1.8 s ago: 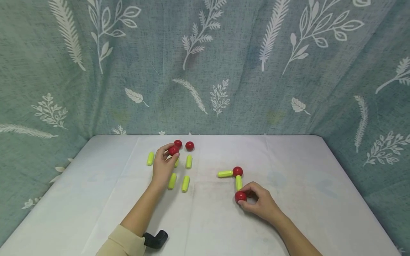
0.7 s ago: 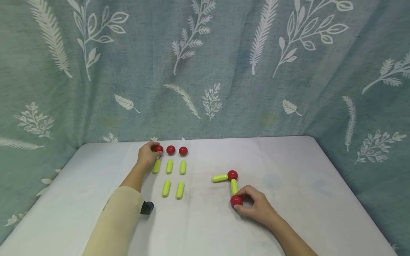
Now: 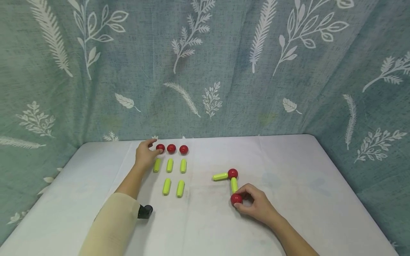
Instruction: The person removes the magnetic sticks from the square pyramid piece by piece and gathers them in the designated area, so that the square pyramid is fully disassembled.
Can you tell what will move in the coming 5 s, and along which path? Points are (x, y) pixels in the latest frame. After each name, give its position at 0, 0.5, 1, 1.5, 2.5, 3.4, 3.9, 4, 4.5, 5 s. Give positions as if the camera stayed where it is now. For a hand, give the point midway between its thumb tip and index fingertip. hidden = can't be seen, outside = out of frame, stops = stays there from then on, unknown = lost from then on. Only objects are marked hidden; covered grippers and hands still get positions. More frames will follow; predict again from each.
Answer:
lime green magnetic stick: (220, 176) (220, 176) (220, 176) (220, 176) (221, 176) (218, 180) (215, 189) (216, 190) (216, 191) (205, 188)
left hand: (152, 145) (156, 148) (180, 157) (207, 166) (221, 174) (217, 178) (213, 188) (212, 190) (211, 192) (199, 189)

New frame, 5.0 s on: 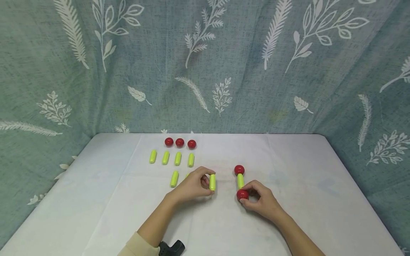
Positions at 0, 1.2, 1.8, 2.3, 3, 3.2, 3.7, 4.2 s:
lime green magnetic stick: (213, 182) (162, 177) stops
left hand: (207, 183) (158, 177) (156, 177) (156, 176) (180, 168) (192, 168) (225, 170) (228, 173)

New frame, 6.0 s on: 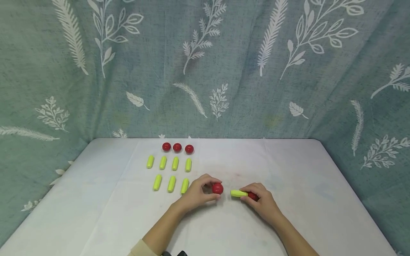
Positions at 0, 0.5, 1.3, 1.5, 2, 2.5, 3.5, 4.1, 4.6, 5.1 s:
red magnetic ball: (218, 188) (199, 169) (158, 146) (152, 146) stops
lime green magnetic stick: (239, 193) (237, 196) (238, 196) (238, 196) (238, 196) (238, 198) (238, 198) (237, 199) (233, 197) (231, 193)
left hand: (213, 189) (194, 168) (152, 145) (147, 145) (148, 145) (142, 145) (168, 160) (209, 180) (229, 197) (225, 191)
right hand: (232, 194) (231, 196) (231, 196) (232, 196) (232, 196) (232, 197) (236, 199) (239, 199) (236, 199) (240, 196)

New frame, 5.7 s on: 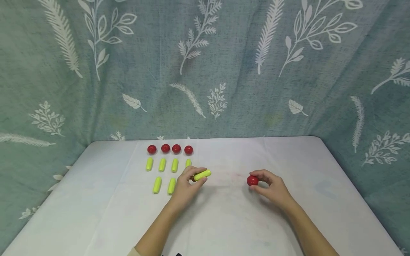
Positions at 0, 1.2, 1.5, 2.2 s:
lime green magnetic stick: (202, 175) (140, 182) (142, 183) (143, 183)
red magnetic ball: (252, 181) (222, 156) (214, 154) (203, 150)
left hand: (200, 174) (134, 181) stops
right hand: (242, 181) (212, 156) (205, 153) (194, 149)

